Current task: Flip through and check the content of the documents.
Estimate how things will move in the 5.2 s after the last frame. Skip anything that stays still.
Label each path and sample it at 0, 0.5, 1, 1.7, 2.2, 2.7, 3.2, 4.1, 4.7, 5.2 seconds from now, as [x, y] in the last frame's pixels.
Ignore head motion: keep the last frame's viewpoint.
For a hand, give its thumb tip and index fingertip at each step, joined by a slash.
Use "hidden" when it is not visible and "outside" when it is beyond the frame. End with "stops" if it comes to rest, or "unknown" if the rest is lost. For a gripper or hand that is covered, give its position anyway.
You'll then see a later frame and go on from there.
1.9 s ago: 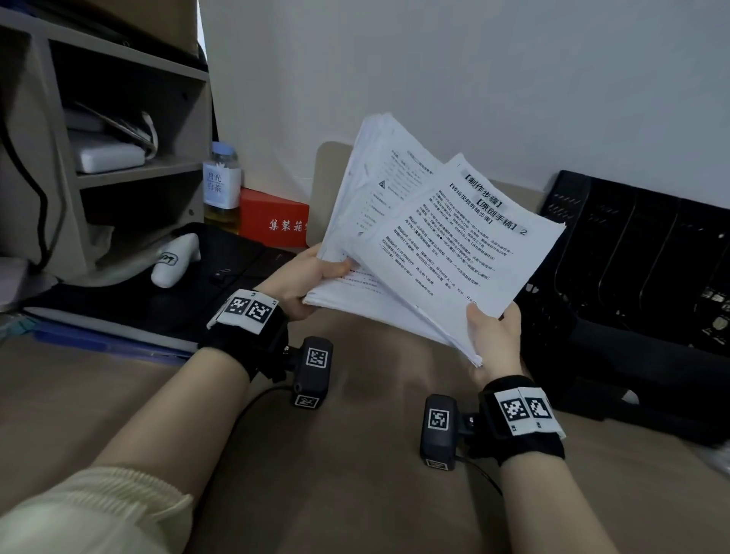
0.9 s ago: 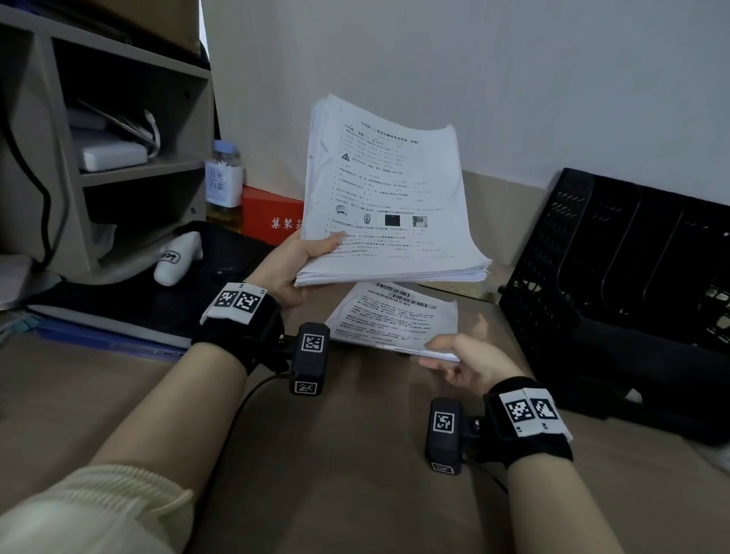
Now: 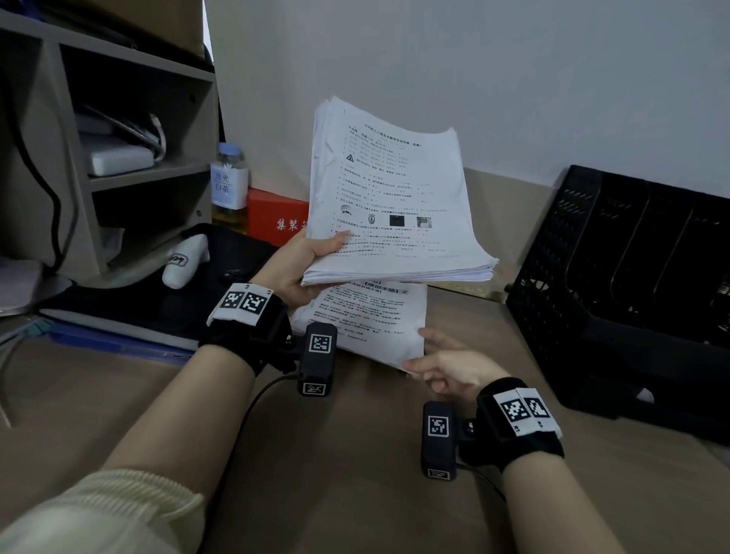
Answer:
thick stack of documents: [394, 200] [393, 208] [390, 216] [389, 222] [396, 238] [398, 233] [400, 229] [408, 230] [413, 237] [408, 233]
exam paper with small pictures: [397, 196] [397, 203] [395, 210] [393, 216] [400, 233] [403, 229] [407, 226] [414, 227] [420, 234] [428, 223]
left hand: [347, 242]/[354, 230] [351, 245]/[358, 230] [352, 248]/[357, 230] [351, 252]/[355, 236] [355, 263]/[362, 250] [358, 261]/[364, 249] [359, 257]/[366, 244] [364, 258]/[370, 245] [368, 264]/[375, 253] [363, 214]/[366, 238]
right hand: [404, 370]/[414, 331] [399, 366]/[409, 331] [415, 360]/[428, 339] [441, 317]/[438, 325] [468, 282]/[453, 281] [462, 289]/[453, 262] [461, 293]/[453, 261] [467, 290]/[466, 293] [469, 293]/[473, 296] [485, 284]/[493, 288]

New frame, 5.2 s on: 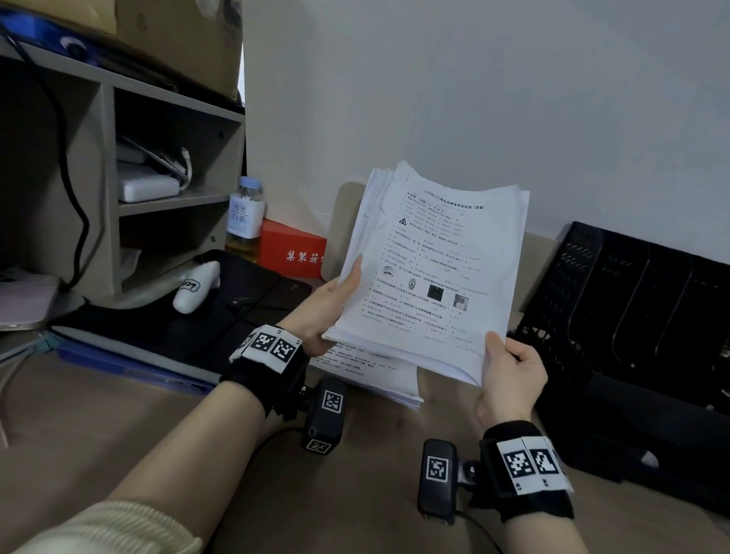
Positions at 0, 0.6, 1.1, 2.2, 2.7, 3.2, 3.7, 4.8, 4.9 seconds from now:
thick stack of documents: [416, 278] [413, 273] [411, 273] [401, 267] [398, 265] [385, 264] [386, 263] [376, 245] [375, 245]
exam paper with small pictures: [436, 270] [442, 266] [444, 266] [440, 277] [439, 275] [471, 271] [486, 267] [441, 278] [439, 277]
left hand: [375, 258]/[375, 279] [357, 249]/[369, 276] [352, 265]/[361, 271] [362, 257]/[369, 268] [363, 256]/[370, 268] [356, 261]/[377, 271] [382, 313]/[391, 287] [361, 304]/[362, 278] [360, 303]/[359, 276]
right hand: [489, 332]/[497, 338] [498, 333]/[504, 340] [500, 334]/[509, 338] [476, 334]/[477, 314] [485, 332]/[479, 328] [503, 338]/[505, 349] [514, 340]/[516, 348] [457, 337]/[451, 335] [454, 335]/[448, 336]

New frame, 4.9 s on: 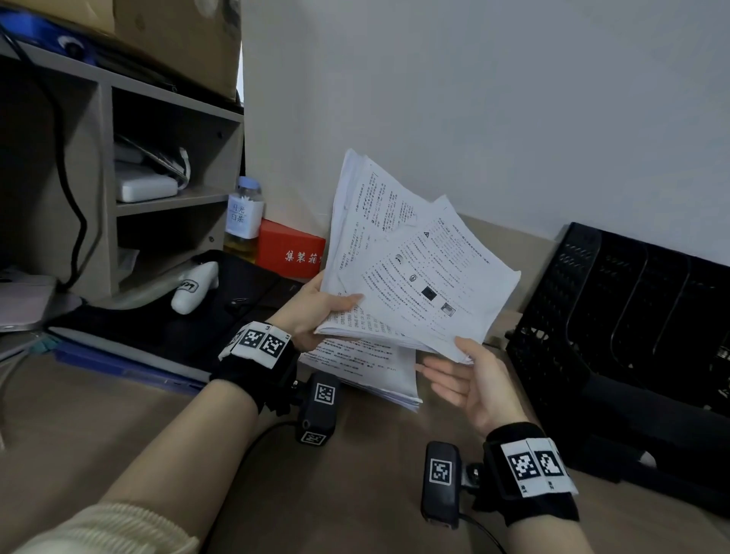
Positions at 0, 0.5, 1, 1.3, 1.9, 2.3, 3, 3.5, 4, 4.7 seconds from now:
thick stack of documents: [374, 246] [367, 243] [383, 224] [382, 222] [387, 234] [391, 263] [403, 277] [402, 278] [407, 277] [374, 265]
exam paper with small pictures: [438, 278] [441, 279] [459, 313] [376, 338] [364, 353] [348, 360] stops
sheet of dense black text: [380, 223] [373, 231] [386, 219] [385, 218] [391, 231] [395, 260] [407, 275] [406, 275] [413, 275] [455, 271]
left hand: [359, 303]/[358, 277] [353, 297]/[351, 274] [349, 273]/[348, 249] [345, 269]/[346, 248] [354, 276]/[352, 250] [357, 298]/[360, 269] [365, 309]/[375, 281] [364, 308]/[376, 279] [369, 303]/[381, 280] [358, 266]/[372, 269]
right hand: [453, 335]/[447, 336] [470, 356]/[463, 335] [477, 378]/[475, 350] [427, 370]/[424, 358] [393, 404]/[402, 373] [485, 337]/[466, 335] [452, 340]/[449, 308] [456, 342]/[455, 306] [461, 339]/[449, 338] [484, 337]/[472, 327]

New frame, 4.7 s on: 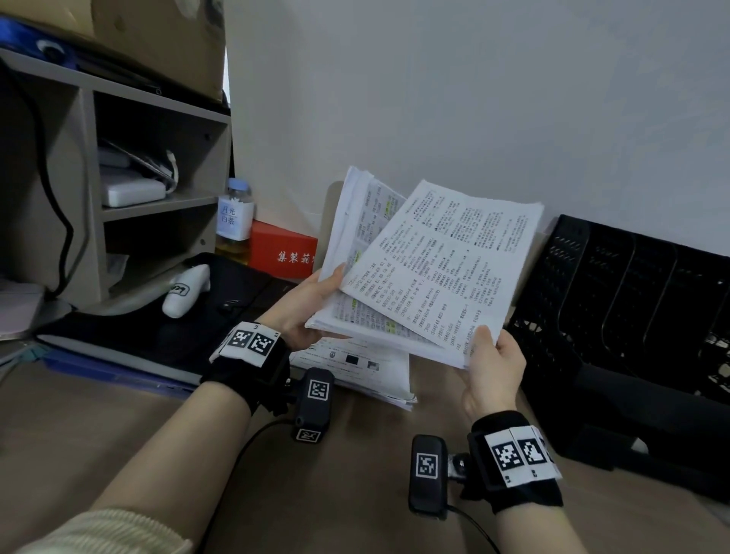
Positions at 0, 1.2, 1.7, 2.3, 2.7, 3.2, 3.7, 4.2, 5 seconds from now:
thick stack of documents: [365, 263] [382, 241] [387, 248] [392, 275] [396, 277] [398, 277] [400, 277] [402, 288] [373, 272]
sheet of dense black text: [445, 266] [435, 360] [437, 373] [435, 390] stops
yellow-highlighted notes sheet: [374, 223] [387, 236] [394, 243] [399, 271] [404, 274] [405, 275] [409, 277] [431, 285] [456, 283]
left hand: [348, 264]/[363, 267] [324, 249]/[342, 251] [333, 253]/[351, 256] [343, 271]/[357, 269] [343, 273]/[356, 272] [345, 274]/[358, 272] [347, 275]/[358, 274] [358, 275]/[376, 275] [350, 272]/[367, 270]
right hand: [476, 331]/[464, 321] [498, 395]/[495, 396] [473, 375]/[471, 358] [494, 318]/[456, 329] [462, 329]/[447, 322] [469, 335]/[459, 320] [470, 325]/[467, 320] [478, 328]/[473, 338] [496, 326]/[492, 328]

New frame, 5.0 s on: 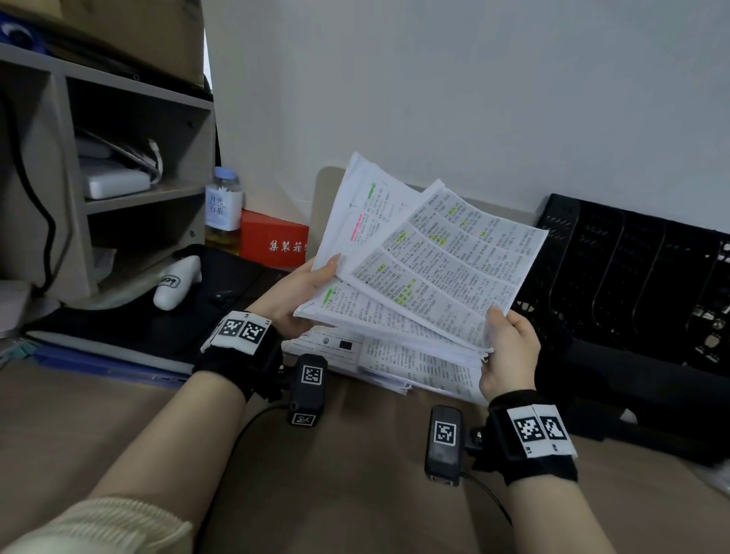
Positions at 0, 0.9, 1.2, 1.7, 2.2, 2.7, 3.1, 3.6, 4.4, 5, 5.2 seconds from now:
thick stack of documents: [365, 257] [349, 221] [357, 226] [371, 239] [391, 259] [392, 257] [389, 256] [392, 260] [374, 266] [363, 254] [365, 234]
yellow-highlighted notes sheet: [447, 265] [453, 298] [425, 344] [414, 353] [419, 367] stops
pink-and-green-highlighted notes sheet: [371, 228] [352, 212] [362, 220] [376, 235] [395, 256] [398, 254] [394, 252] [399, 256] [429, 258] [443, 264] [478, 264]
faintly printed form sheet: hidden hidden hidden hidden hidden hidden hidden hidden [360, 215] [366, 228] [372, 229]
left hand: [341, 258]/[359, 255] [303, 238]/[310, 231] [311, 241]/[318, 236] [319, 247]/[329, 244] [336, 261]/[351, 256] [336, 263]/[354, 258] [332, 261]/[348, 258] [334, 262]/[351, 258] [335, 255]/[355, 257] [330, 252]/[346, 251] [319, 243]/[334, 240]
right hand: [488, 307]/[485, 308] [491, 365]/[477, 363] [489, 388]/[491, 374] [454, 389]/[445, 385] [475, 298]/[444, 300] [463, 295]/[445, 284] [463, 295]/[455, 275] [455, 297]/[446, 270] [471, 307]/[459, 307] [488, 314]/[492, 300] [505, 327]/[509, 313]

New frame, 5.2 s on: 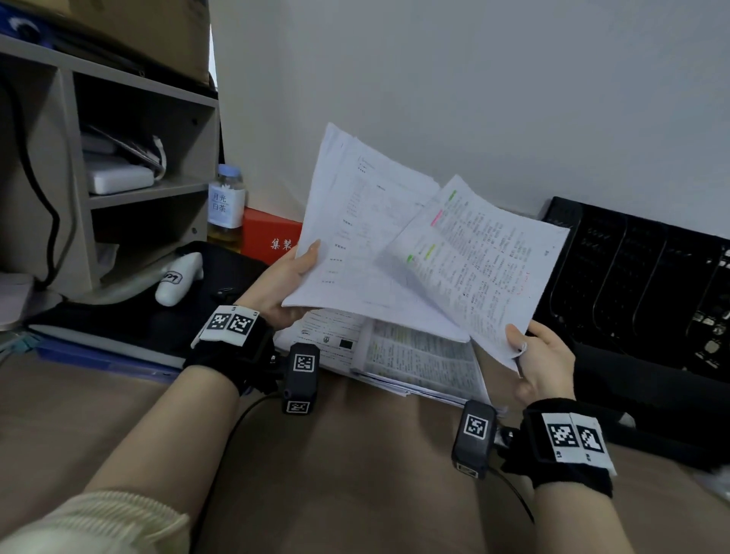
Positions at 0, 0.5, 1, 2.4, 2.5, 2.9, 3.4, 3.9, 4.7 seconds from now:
thick stack of documents: [367, 234] [381, 209] [389, 222] [387, 254] [388, 256] [387, 258] [390, 263] [357, 243] [372, 218]
pink-and-green-highlighted notes sheet: [479, 266] [459, 303] [422, 354] [415, 365] stops
faintly printed form sheet: [374, 228] [386, 212] [395, 225] [390, 260] [391, 260] [392, 262] [407, 269] [438, 279] [498, 275]
left hand: [321, 242]/[336, 239] [312, 231]/[337, 239] [319, 234]/[336, 236] [331, 248]/[347, 252] [331, 249]/[347, 251] [329, 250]/[344, 252] [333, 250]/[352, 254] [327, 248]/[346, 254] [304, 231]/[324, 241]
right hand: [506, 329]/[509, 315] [497, 357]/[497, 344] [485, 331]/[490, 337] [477, 288]/[454, 292] [463, 290]/[446, 289] [453, 292]/[449, 272] [466, 304]/[466, 315] [489, 307]/[508, 296] [490, 326]/[481, 331]

